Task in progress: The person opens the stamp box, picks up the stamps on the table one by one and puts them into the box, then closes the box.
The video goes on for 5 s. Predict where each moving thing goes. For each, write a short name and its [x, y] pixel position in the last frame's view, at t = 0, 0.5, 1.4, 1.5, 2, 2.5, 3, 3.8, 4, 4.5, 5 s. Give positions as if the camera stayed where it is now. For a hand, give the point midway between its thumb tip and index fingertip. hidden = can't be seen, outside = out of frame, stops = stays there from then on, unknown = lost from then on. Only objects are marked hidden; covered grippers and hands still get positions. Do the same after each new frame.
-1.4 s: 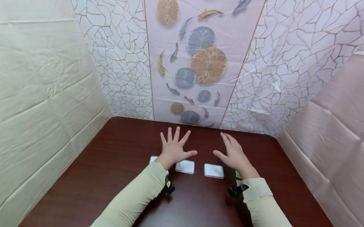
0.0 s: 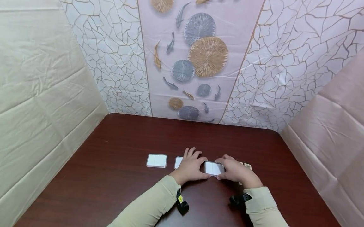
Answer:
clear plastic box lid: [214, 168] [215, 169] [215, 168] [215, 168] [219, 161] [218, 149] [213, 145] stops
left hand: [212, 167] [212, 167] [212, 167] [212, 167] [211, 167] [212, 167] [212, 167] [212, 166] [210, 165] [189, 160] [183, 161]
right hand: [219, 169] [219, 169] [218, 169] [218, 169] [223, 163] [224, 149] [218, 145] [218, 145] [218, 144] [208, 148] [193, 160]

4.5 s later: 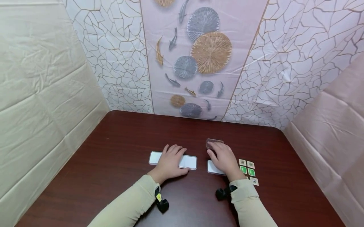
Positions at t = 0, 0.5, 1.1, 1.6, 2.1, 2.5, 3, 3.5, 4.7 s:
right hand: [211, 146] [196, 158] [195, 162] [195, 162] [195, 162] [195, 161] [195, 159] stops

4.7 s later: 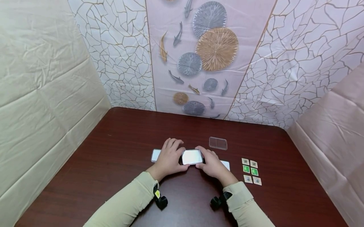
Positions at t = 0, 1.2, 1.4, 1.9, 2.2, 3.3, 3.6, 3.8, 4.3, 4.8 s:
clear plastic box lid: [192, 157] [191, 158] [192, 159] [192, 159] [193, 156] [192, 142] [193, 142] stops
right hand: [199, 156] [197, 157] [198, 157] [198, 158] [201, 154] [199, 142] stops

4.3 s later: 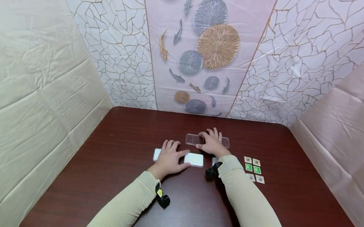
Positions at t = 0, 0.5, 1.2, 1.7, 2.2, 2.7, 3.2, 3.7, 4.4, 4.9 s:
clear plastic box lid: [157, 154] [157, 154] [157, 154] [157, 154] [165, 155] [165, 155] [166, 153] [169, 139] [168, 136] [168, 134]

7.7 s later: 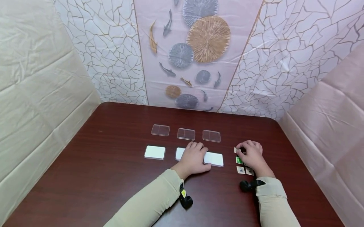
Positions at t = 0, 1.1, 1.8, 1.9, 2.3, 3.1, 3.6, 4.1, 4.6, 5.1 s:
beige stamp with dark picture: [237, 150] [237, 149] [237, 149] [237, 148] [235, 146] [215, 155] [211, 157] stops
right hand: [241, 149] [241, 149] [240, 148] [240, 148] [238, 146] [219, 154] [213, 157] stops

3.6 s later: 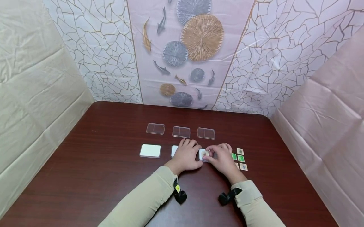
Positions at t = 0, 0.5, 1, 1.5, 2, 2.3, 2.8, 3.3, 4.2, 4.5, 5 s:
beige stamp with dark picture: [240, 151] [240, 151] [240, 151] [240, 151] [240, 151] [240, 151] [240, 151] [242, 150] [238, 148] [231, 149] [220, 152]
right hand: [208, 154] [207, 154] [207, 153] [207, 153] [224, 146] [243, 145] [244, 149] [246, 149] [242, 146] [235, 147] [223, 149]

